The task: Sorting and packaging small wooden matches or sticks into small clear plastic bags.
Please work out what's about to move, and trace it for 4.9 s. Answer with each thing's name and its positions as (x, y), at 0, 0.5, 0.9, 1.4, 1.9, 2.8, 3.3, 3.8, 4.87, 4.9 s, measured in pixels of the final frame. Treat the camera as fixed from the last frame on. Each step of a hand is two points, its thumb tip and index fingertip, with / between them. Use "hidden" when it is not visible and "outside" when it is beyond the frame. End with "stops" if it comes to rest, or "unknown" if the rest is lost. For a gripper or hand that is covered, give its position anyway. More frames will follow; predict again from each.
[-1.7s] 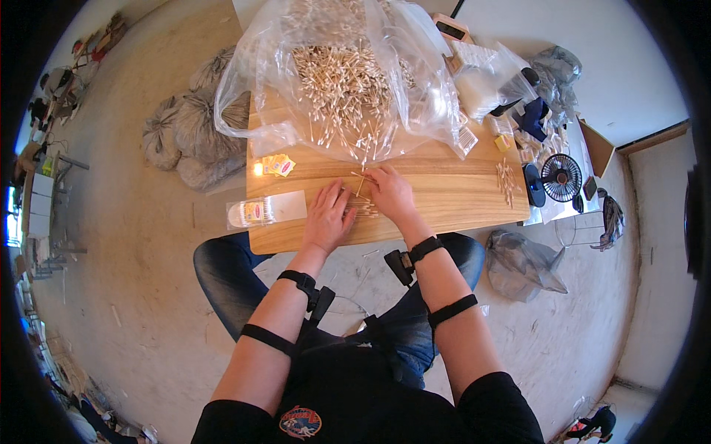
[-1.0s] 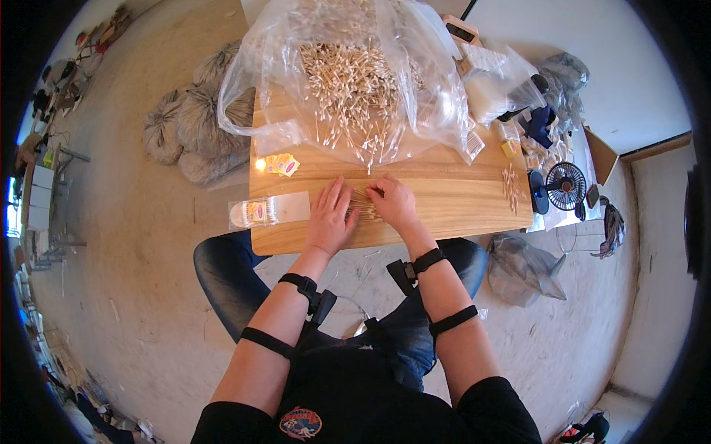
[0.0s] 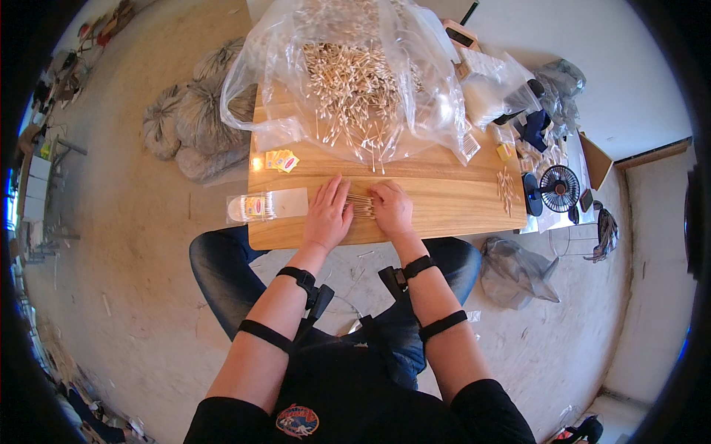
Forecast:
small bunch of wooden cotton swabs: (360, 206) (359, 206) (354, 204) (355, 204) (354, 203) (356, 207) (356, 206) (355, 204) (299, 206) (297, 205)
left hand: (350, 205)/(346, 182) (353, 215)/(347, 191) stops
right hand: (378, 191)/(373, 185) (369, 220)/(379, 193) (352, 218)/(358, 190) (370, 212)/(368, 195) (376, 218)/(369, 215) (370, 212)/(368, 208) (371, 212)/(368, 207) (364, 211)/(368, 190) (313, 217)/(312, 190) (310, 218)/(309, 190)

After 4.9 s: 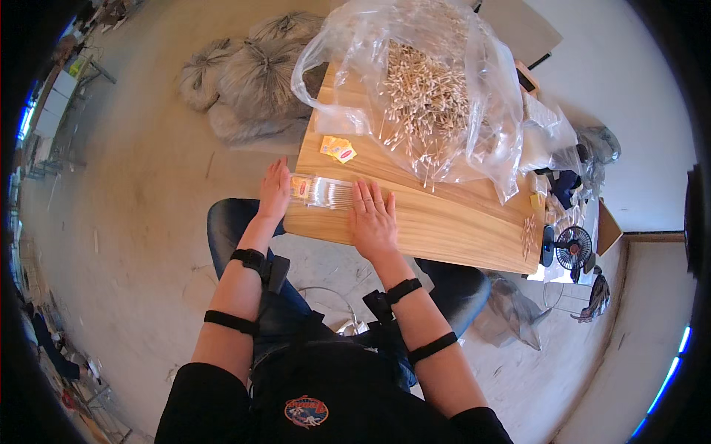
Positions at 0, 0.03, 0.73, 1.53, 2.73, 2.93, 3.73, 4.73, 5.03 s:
small bunch of wooden cotton swabs: (342, 195) (340, 194) (324, 189) hidden hidden hidden hidden hidden hidden
left hand: (285, 168)/(282, 156) (286, 168)/(283, 157) (281, 162)/(277, 172) (306, 167)/(295, 154) (382, 212)/(381, 190) (382, 212)/(380, 189) (382, 205)/(382, 184) (383, 211)/(390, 200) (378, 207)/(380, 203)
right hand: (353, 210)/(360, 183) (350, 210)/(356, 183) (332, 210)/(350, 177) (339, 204)/(359, 176) (421, 99)/(415, 82) (429, 122)/(424, 109) (441, 198)/(446, 174) (415, 213)/(423, 203) (416, 217)/(419, 213)

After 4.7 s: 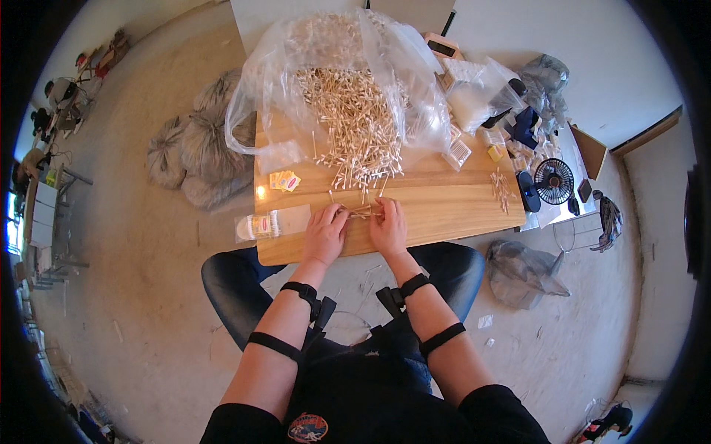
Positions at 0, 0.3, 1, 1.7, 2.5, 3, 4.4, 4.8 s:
small bunch of wooden cotton swabs: (359, 213) (355, 214) (355, 217) (354, 222) stops
left hand: (343, 224)/(345, 212) (338, 222)/(339, 218) (337, 227)/(336, 226) (325, 218)/(320, 210) (320, 209)/(316, 208) (343, 214)/(340, 213) (348, 232)/(343, 223) (348, 229)/(342, 208)
right hand: (374, 215)/(377, 202) (377, 218)/(378, 213) (387, 217)/(389, 215) (378, 223)/(380, 220) (371, 221)/(372, 220) (384, 211)/(385, 210) (388, 197)/(396, 195) (364, 216)/(369, 214)

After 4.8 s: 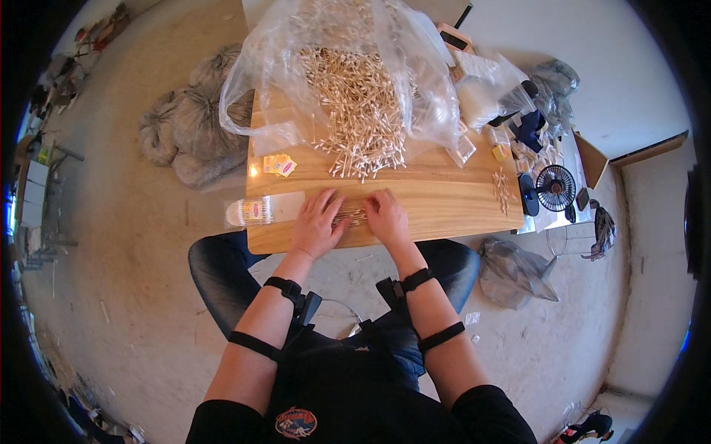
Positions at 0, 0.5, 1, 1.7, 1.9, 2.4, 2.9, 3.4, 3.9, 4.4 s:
left hand: (346, 219)/(342, 196) (345, 220)/(340, 209) (350, 217)/(344, 197) (349, 217)/(344, 197) (349, 217)/(341, 206) (350, 216)/(345, 193) (345, 217)/(340, 202) (326, 202)/(318, 183) (325, 194)/(323, 180) (336, 199)/(327, 179)
right hand: (363, 206)/(369, 204) (387, 195)/(393, 189) (385, 190)/(391, 184) (366, 189)/(370, 183) (372, 180)/(377, 171) (368, 191)/(371, 186) (393, 193)/(394, 191) (369, 204)/(363, 200) (368, 200)/(365, 187) (378, 200)/(376, 187)

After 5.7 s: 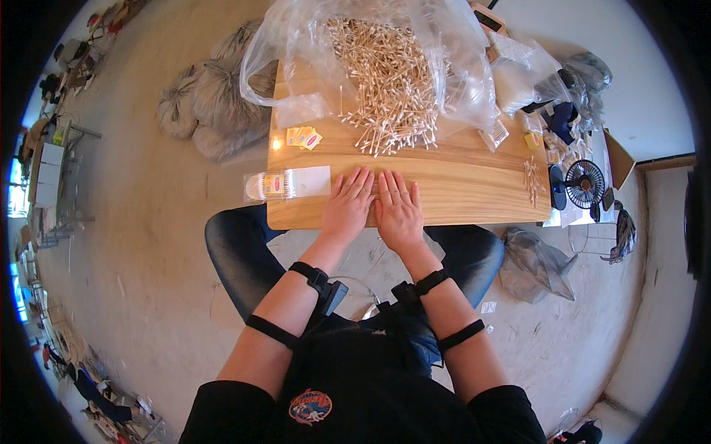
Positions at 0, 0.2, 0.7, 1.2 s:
small bunch of wooden cotton swabs: (375, 194) (373, 195) (369, 192) (312, 183)
left hand: (371, 198)/(370, 175) (371, 199)/(370, 176) (320, 179)/(315, 159) (264, 168)/(262, 162)
right hand: (377, 202)/(383, 175) (378, 203)/(382, 176) (379, 204)/(386, 177) (329, 194)/(331, 166)

